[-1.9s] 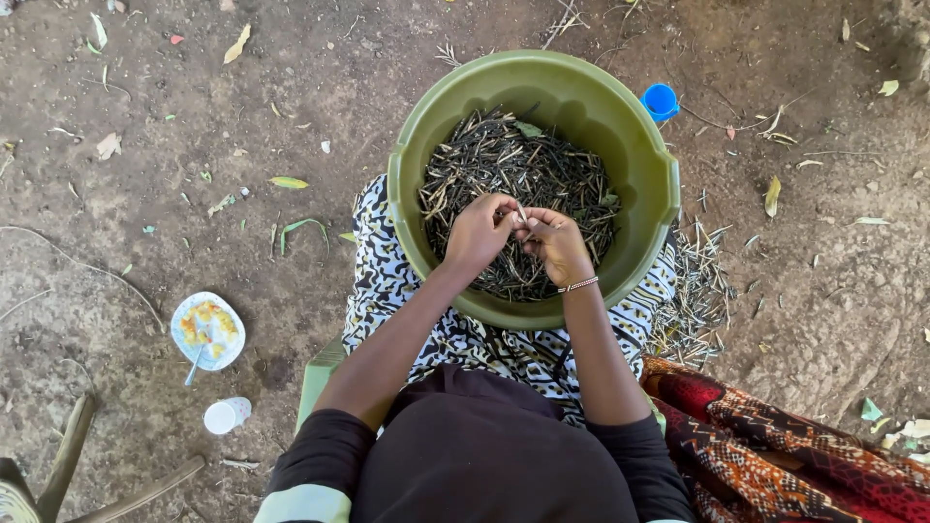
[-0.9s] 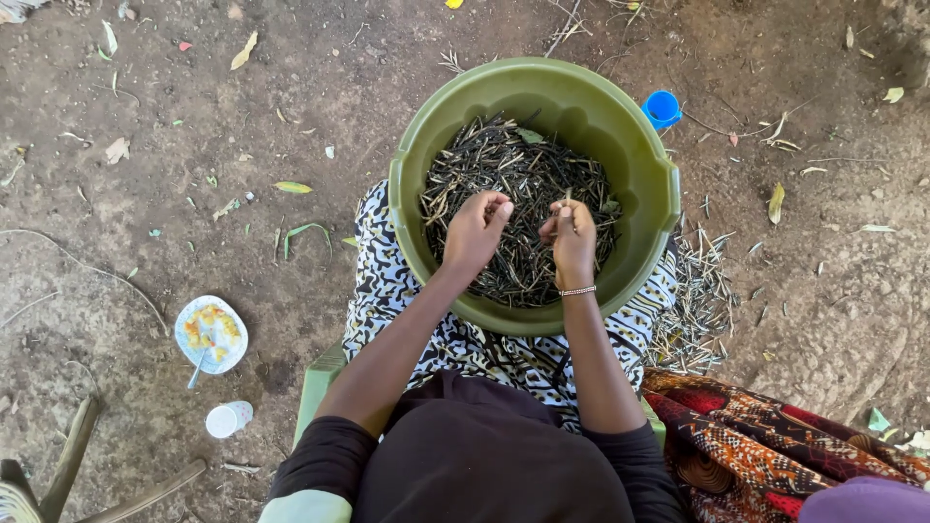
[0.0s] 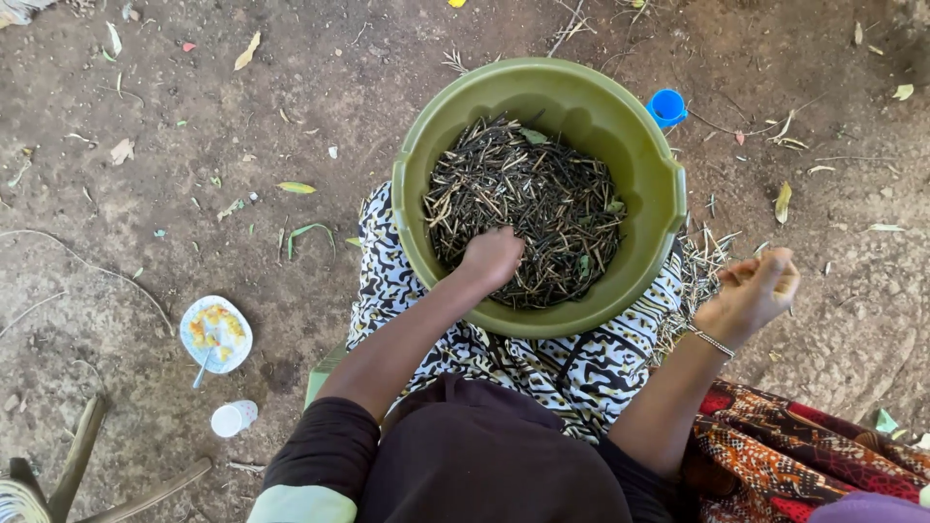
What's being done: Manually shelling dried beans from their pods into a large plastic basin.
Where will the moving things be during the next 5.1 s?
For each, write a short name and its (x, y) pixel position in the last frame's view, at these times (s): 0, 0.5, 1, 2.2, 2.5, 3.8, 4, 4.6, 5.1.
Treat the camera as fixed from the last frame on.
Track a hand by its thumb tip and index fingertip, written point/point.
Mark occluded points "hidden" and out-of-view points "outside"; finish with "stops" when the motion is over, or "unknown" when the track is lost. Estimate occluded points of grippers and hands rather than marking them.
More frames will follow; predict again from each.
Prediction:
dried bean pod: hidden (533, 236) (557, 240) (535, 222) stops
left hand: (503, 259)/(507, 269) (535, 244)/(535, 232) (549, 253)/(549, 224) (531, 241)/(528, 223) (534, 234)/(530, 224) (532, 226)/(538, 224) stops
right hand: (779, 246)/(772, 260) (544, 241)/(541, 232) (563, 241)/(568, 236) (539, 227)/(537, 220) (541, 221)/(541, 217) (538, 218)/(541, 214) (538, 218)/(539, 215) (539, 219)/(541, 215) (535, 225)/(541, 213)

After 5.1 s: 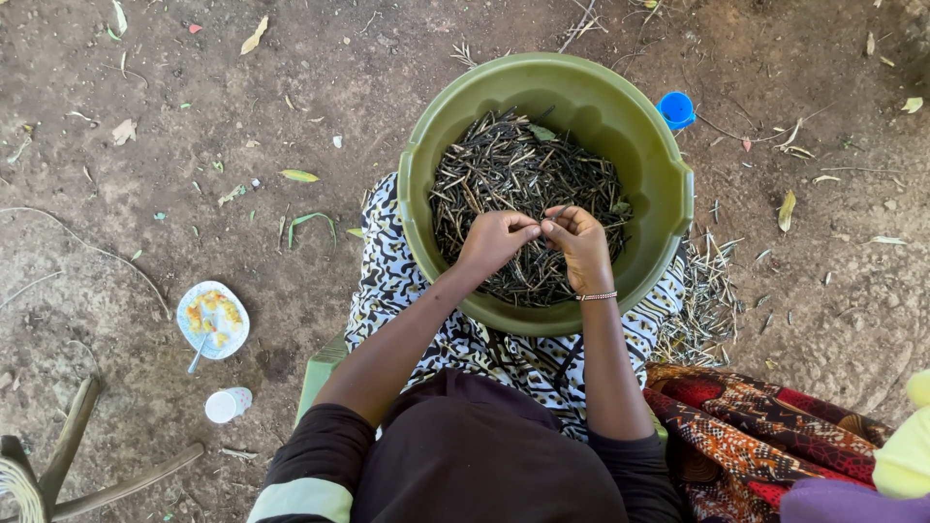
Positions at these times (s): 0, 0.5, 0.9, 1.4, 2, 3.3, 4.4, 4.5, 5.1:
left hand: (536, 225)/(541, 222) (534, 227)/(538, 227) (535, 225)/(539, 225) (544, 228)/(540, 226) (523, 248)/(532, 249) (503, 274)/(500, 285) (527, 231)/(531, 240) (529, 236)/(533, 236) (535, 232)/(540, 237)
right hand: (542, 224)/(548, 213) (542, 225)/(545, 212) (548, 221)/(544, 211) (555, 220)/(551, 215) (768, 247)/(813, 246) (597, 228)/(591, 217) (559, 229)/(554, 223) (551, 233)/(546, 227) (549, 222)/(551, 223)

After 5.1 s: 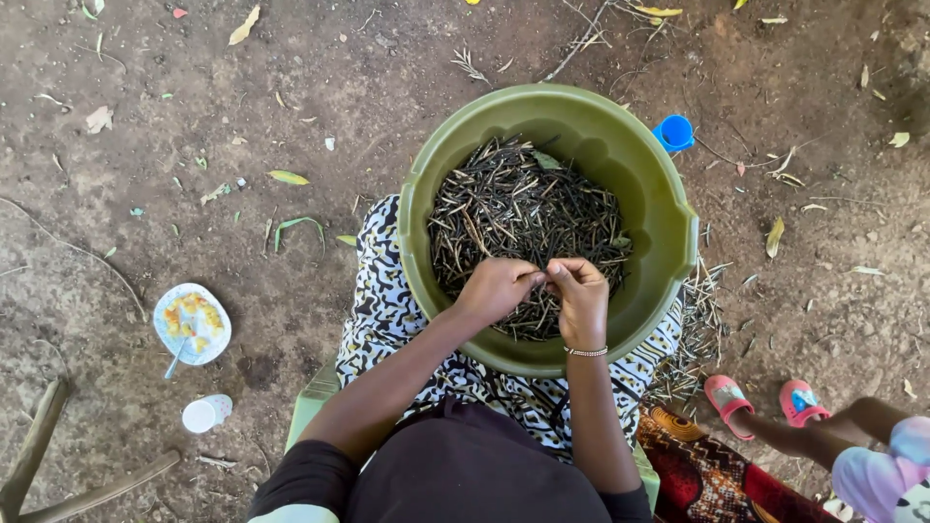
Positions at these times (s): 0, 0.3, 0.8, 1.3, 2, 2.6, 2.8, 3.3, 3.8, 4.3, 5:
left hand: (540, 280)/(544, 284) (539, 281)/(545, 283) (538, 271)/(541, 265) (534, 270)/(537, 264) (534, 272)/(537, 268) (540, 273)/(542, 273) (536, 269)/(539, 272) (529, 271)/(528, 272) (531, 273)/(533, 269) (542, 280)/(539, 265) (517, 324)/(508, 323)
right hand: (552, 265)/(554, 265) (552, 267)/(553, 266) (543, 273)/(543, 270) (541, 270)/(543, 276) (548, 271)/(548, 258) (556, 267)/(549, 268) (553, 266)/(542, 268) (538, 277)/(538, 261) (546, 268)/(547, 260) (573, 261)/(573, 260) (705, 265)/(707, 255)

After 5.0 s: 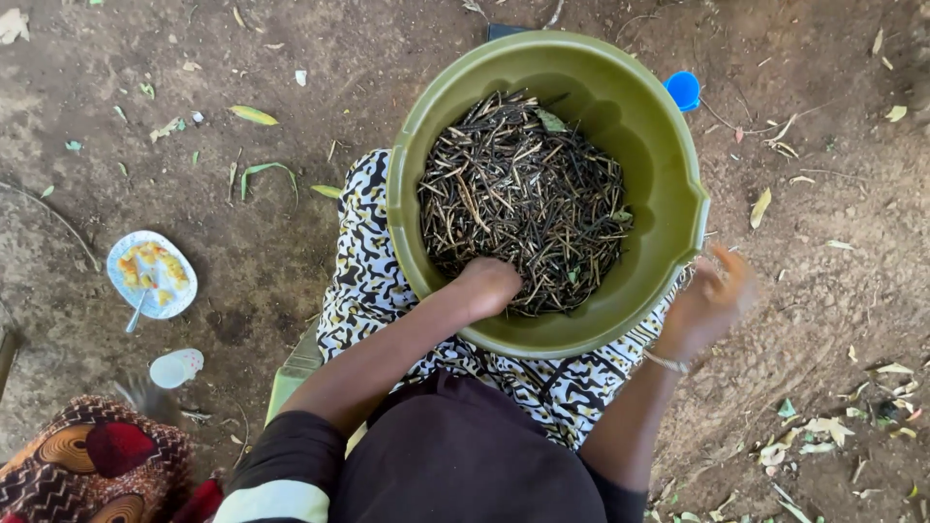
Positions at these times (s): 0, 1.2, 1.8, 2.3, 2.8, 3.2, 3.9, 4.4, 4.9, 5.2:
dried bean pod: hidden (536, 236) (539, 240) (540, 232) (540, 230) (536, 221) (531, 227) (533, 228) (564, 226) (548, 230)
left hand: (509, 302)/(499, 300) (534, 248)/(538, 246) (537, 248)/(534, 235) (534, 236)/(535, 233) (530, 230)/(536, 230) (523, 225)/(528, 227) (520, 231)/(531, 217) (525, 225)/(533, 221) (525, 224)/(529, 222) (528, 232)/(535, 233)
right hand: (714, 259)/(717, 249) (543, 232)/(540, 232) (546, 232)/(548, 229) (550, 229)/(546, 220) (546, 233)/(548, 222) (552, 229)/(549, 219) (562, 235)/(554, 208) (537, 235)/(535, 218) (561, 226)/(556, 223) (539, 231)/(541, 226)

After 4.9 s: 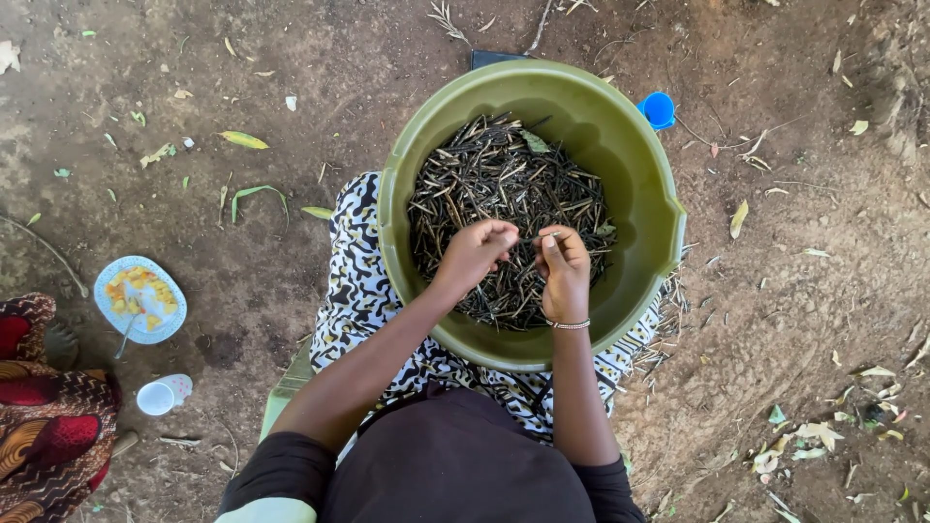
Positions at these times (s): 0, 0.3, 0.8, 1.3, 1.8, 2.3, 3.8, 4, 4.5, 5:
dried bean pod: (549, 237) (533, 241) (533, 242) (542, 235) (526, 241) hidden hidden hidden hidden hidden
dried bean pod: hidden hidden hidden hidden hidden hidden hidden hidden (557, 220) (533, 255)
left hand: (511, 236)/(515, 234) (515, 243)/(521, 244) (509, 240)/(514, 255) (510, 235)/(515, 238) (518, 240)/(518, 256) (519, 263)/(519, 262) (517, 271)/(511, 276) (518, 273)/(514, 276) (526, 262)/(527, 248) (529, 257)/(531, 259)
right hand: (546, 236)/(541, 234) (525, 242)/(526, 237) (518, 243)/(518, 243) (546, 237)/(543, 232) (526, 245)/(522, 243) (737, 318)/(731, 318) (614, 202)/(603, 182) (582, 204)/(576, 195) (577, 216)/(574, 210) (543, 250)/(543, 247)

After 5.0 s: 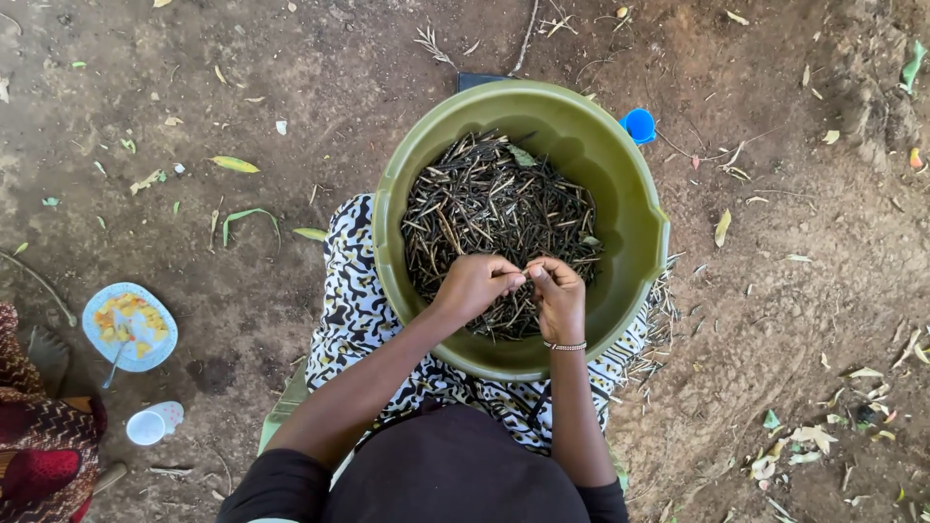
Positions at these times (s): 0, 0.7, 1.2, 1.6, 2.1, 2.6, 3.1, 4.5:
right hand: (534, 266)/(533, 263) (529, 268)/(529, 258) (531, 271)/(531, 258) (527, 269)/(523, 257) (523, 269)/(525, 267) (536, 262)/(532, 264) (526, 269)/(533, 268) (652, 326)/(672, 302)

